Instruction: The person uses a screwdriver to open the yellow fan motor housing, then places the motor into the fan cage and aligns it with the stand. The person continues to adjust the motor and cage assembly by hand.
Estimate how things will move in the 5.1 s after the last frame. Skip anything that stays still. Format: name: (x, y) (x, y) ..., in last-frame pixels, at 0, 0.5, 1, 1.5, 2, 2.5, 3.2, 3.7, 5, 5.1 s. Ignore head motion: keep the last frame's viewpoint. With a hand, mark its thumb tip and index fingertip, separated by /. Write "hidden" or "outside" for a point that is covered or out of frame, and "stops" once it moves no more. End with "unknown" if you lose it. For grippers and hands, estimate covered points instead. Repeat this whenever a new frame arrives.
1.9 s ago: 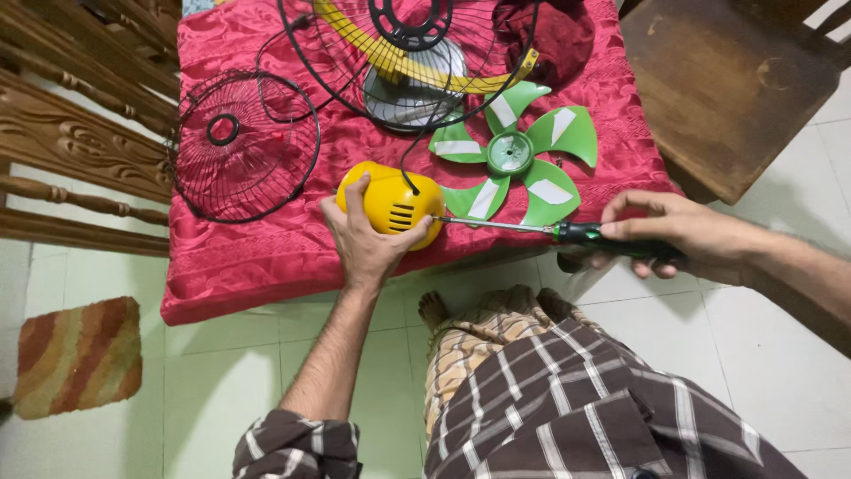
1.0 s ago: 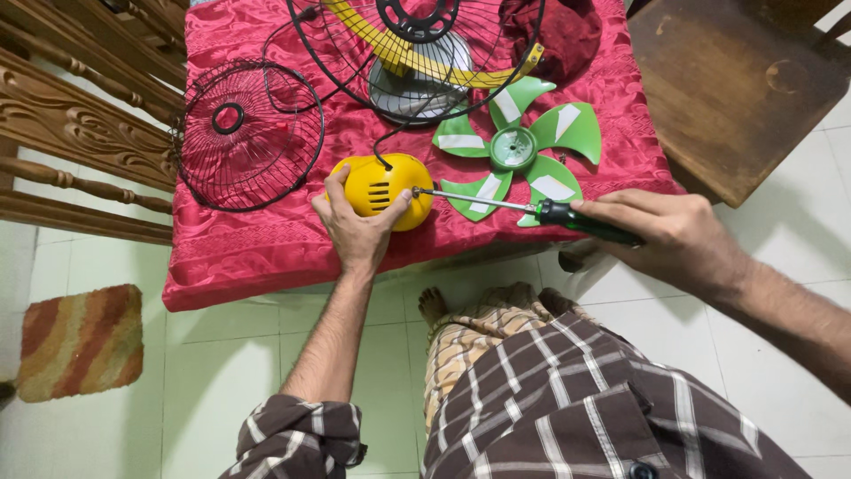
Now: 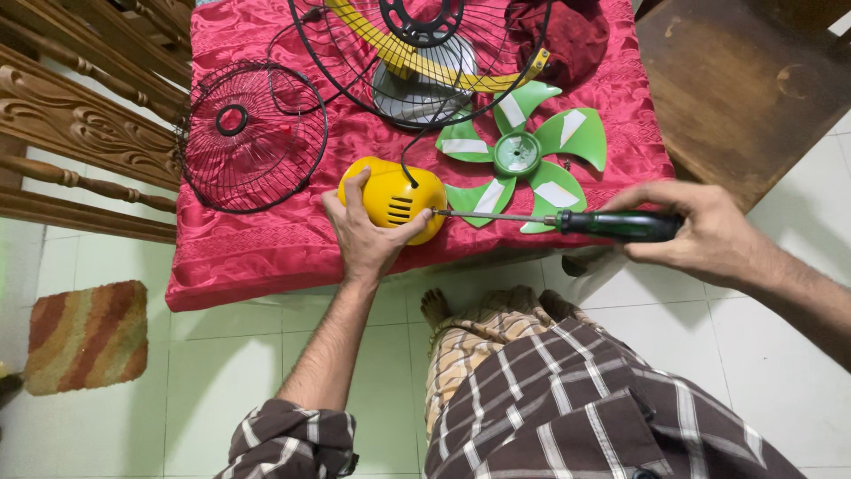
screwdriver with green and black handle: (562, 221) (542, 223) (564, 223) (552, 221) (551, 242) (549, 238) (546, 215) (546, 221) (553, 239) (551, 237)
left hand: (426, 215)/(362, 172) (407, 204)/(347, 176) (427, 224)/(361, 180) (422, 214)/(354, 180) (424, 218)/(355, 181) (418, 220)/(351, 181) (415, 215)/(347, 180) (412, 215)/(345, 180) (424, 217)/(354, 182) (424, 211)/(354, 179)
right hand: (628, 249)/(611, 211) (598, 258)/(590, 216) (620, 224)/(613, 220) (606, 252)/(587, 205) (610, 289)/(599, 246) (600, 248)/(616, 263) (615, 248)/(600, 200) (610, 233)/(609, 221) (610, 269)/(609, 236) (608, 271)/(608, 240)

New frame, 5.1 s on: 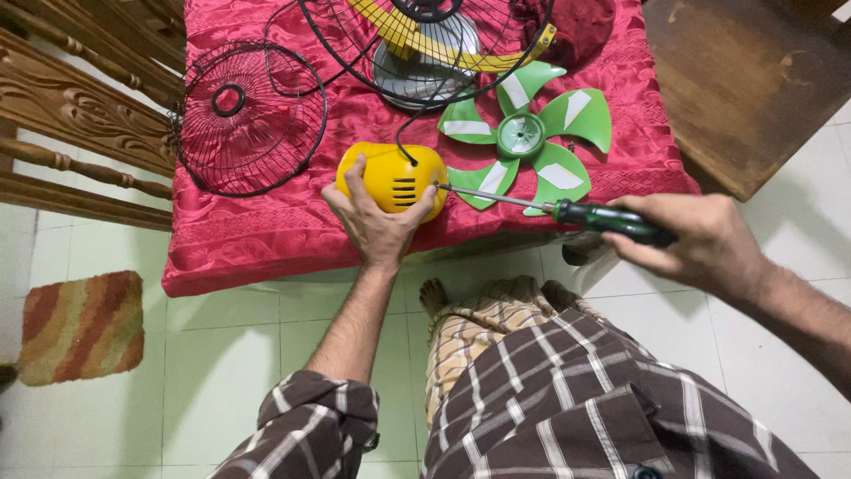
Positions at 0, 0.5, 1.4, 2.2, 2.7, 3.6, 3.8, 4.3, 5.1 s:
yellow fan motor housing: (392, 181) (404, 184) (402, 186) (406, 192) (407, 192) (413, 176) (411, 172) (408, 184) (386, 160)
screwdriver with green and black handle: (560, 210) (569, 226) (558, 242) (563, 248) (574, 223) (577, 212) (577, 204) (585, 196) (715, 106)
left hand: (430, 189)/(359, 155) (447, 206)/(378, 158) (447, 211)/(376, 164) (419, 192)/(378, 168) (421, 188)/(378, 164) (418, 240)/(391, 138) (405, 230)/(406, 126) (415, 225)/(388, 141) (415, 226)/(333, 94)
right hand: (618, 243)/(618, 211) (616, 252)/(615, 224) (602, 291)/(607, 243) (602, 257)/(622, 289) (629, 253)/(632, 213) (635, 249)/(629, 225) (631, 242)/(624, 211) (655, 231)/(641, 192) (803, 129)/(804, 79)

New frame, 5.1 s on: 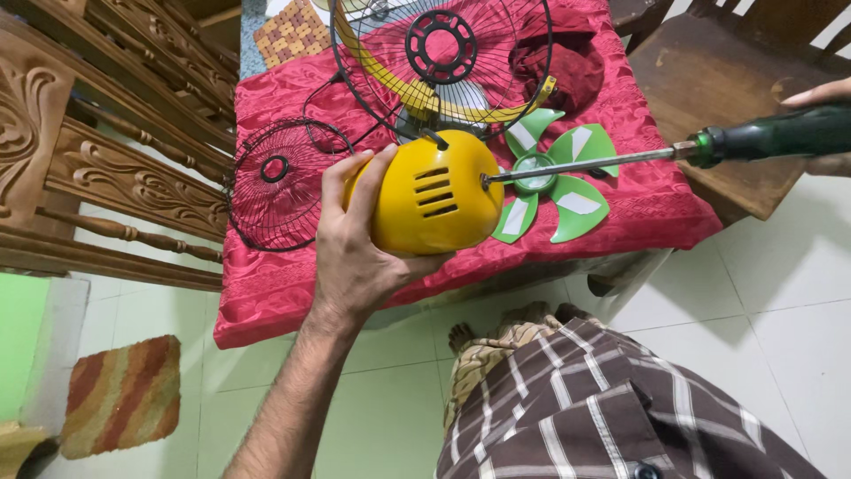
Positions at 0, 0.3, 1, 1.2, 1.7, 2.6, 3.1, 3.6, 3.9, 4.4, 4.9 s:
yellow fan motor housing: (425, 193) (425, 190) (414, 202) (411, 206) (401, 201) (410, 202) (412, 204) (416, 205) (406, 202) (402, 212) (393, 219)
screwdriver with green and black handle: (699, 148) (703, 156) (641, 164) (626, 176) (609, 181) (619, 188) (638, 179) (637, 194) (617, 191) (602, 184) (578, 182)
left hand: (448, 246)/(389, 148) (447, 245)/(385, 147) (434, 248)/(378, 160) (430, 252)/(376, 165) (422, 244)/(362, 164) (429, 246)/(376, 161) (430, 250)/(377, 162) (424, 253)/(386, 167) (428, 244)/(370, 163) (423, 249)/(369, 175) (417, 258)/(355, 188)
right hand: (782, 160)/(770, 120) (781, 150)/(769, 106) (733, 186)/(729, 123) (728, 195)/(730, 140) (708, 188)/(699, 160) (719, 179)/(705, 205) (727, 194)/(720, 143) (722, 166)/(721, 212) (716, 236)/(693, 168) (689, 208)/(683, 158) (665, 168)/(645, 167)

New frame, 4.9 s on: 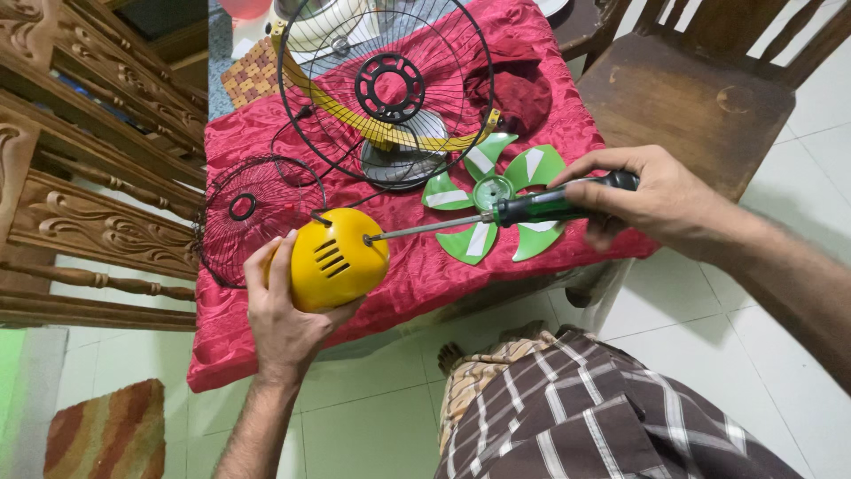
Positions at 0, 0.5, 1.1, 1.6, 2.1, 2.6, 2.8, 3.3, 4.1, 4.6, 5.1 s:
yellow fan motor housing: (334, 261) (334, 255) (350, 255) (348, 255) (368, 268) (374, 259) (381, 259) (394, 268) stops
screwdriver with green and black handle: (503, 213) (503, 222) (537, 219) (532, 202) (525, 236) (512, 248) (515, 246) (534, 261) (528, 249) (526, 264) (524, 252)
left hand: (361, 295)/(292, 235) (360, 291)/(292, 228) (379, 294)/(314, 225) (375, 294)/(308, 225) (379, 309)/(345, 232) (387, 296)/(352, 229) (393, 297)/(358, 232) (398, 302)/(381, 238) stops
right hand: (575, 197)/(561, 195) (576, 237)/(556, 205) (607, 239)/(601, 190) (608, 206)/(598, 172) (591, 231)/(540, 220) (563, 268)/(543, 234) (558, 258)/(541, 229) (580, 274)/(560, 247) (574, 269)/(568, 232) (571, 279)/(589, 266) (580, 267)/(594, 265)

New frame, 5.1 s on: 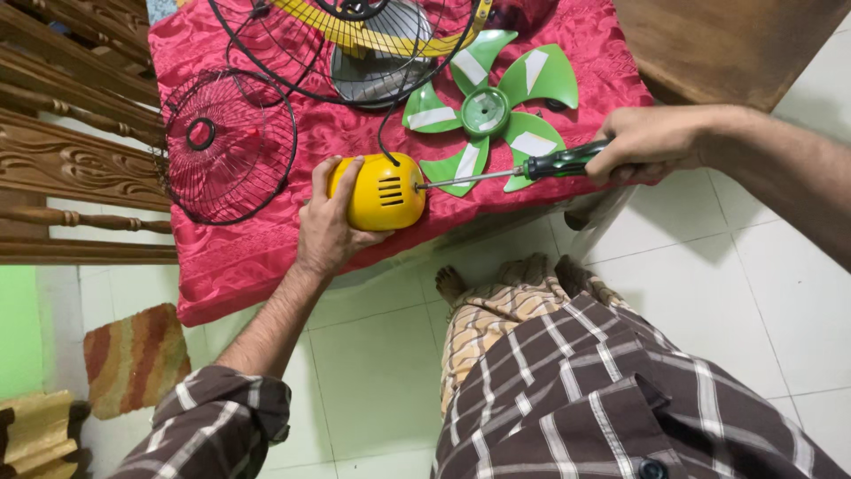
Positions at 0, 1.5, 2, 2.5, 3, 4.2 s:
yellow fan motor housing: (380, 192) (373, 177) (373, 187) (358, 185) stops
screwdriver with green and black handle: (528, 169) (516, 192) (550, 188) (541, 194) (509, 185) (506, 165)
left hand: (393, 230)/(357, 158) (391, 217)/(342, 150) (389, 223)/(348, 154) (376, 223)/(325, 157) (375, 223)/(320, 158) (377, 226)/(327, 160)
right hand: (595, 183)/(612, 178) (557, 215)/(563, 228) (587, 216)/(581, 182) (578, 209)/(580, 189) (539, 195)/(542, 184) (567, 165)/(535, 139)

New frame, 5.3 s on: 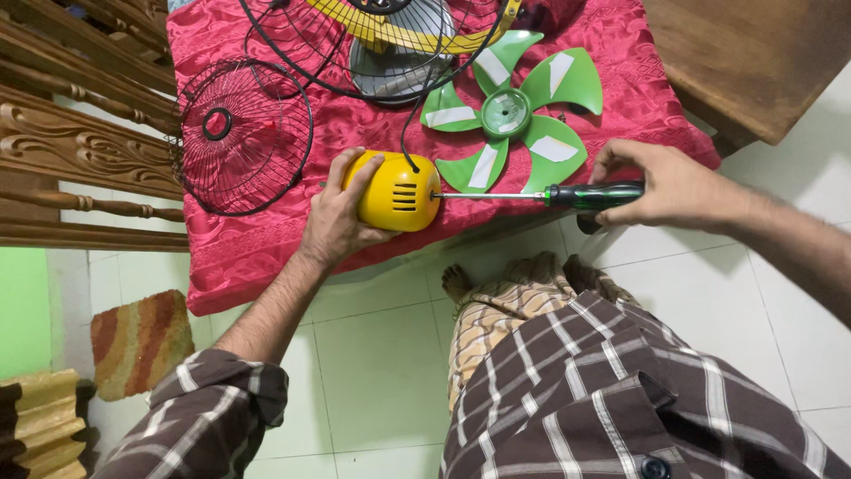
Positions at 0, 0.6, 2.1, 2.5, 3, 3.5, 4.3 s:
yellow fan motor housing: (394, 192) (395, 188) (389, 186) (384, 187) (371, 199) (381, 206) (372, 222)
screwdriver with green and black handle: (551, 196) (552, 201) (540, 205) (574, 193) (462, 176) (343, 177) (286, 104)
left hand: (396, 232)/(378, 155) (400, 229)/(380, 154) (398, 229)/(362, 150) (398, 236)/(359, 153) (402, 241)/(339, 161) (394, 248)/(351, 173) (367, 263)/(353, 184)
right hand: (605, 215)/(601, 184) (584, 218)/(595, 195) (581, 240)/(588, 241) (599, 234)/(592, 229) (500, 214)/(507, 211) (366, 211)/(376, 212) (299, 141)/(306, 130)

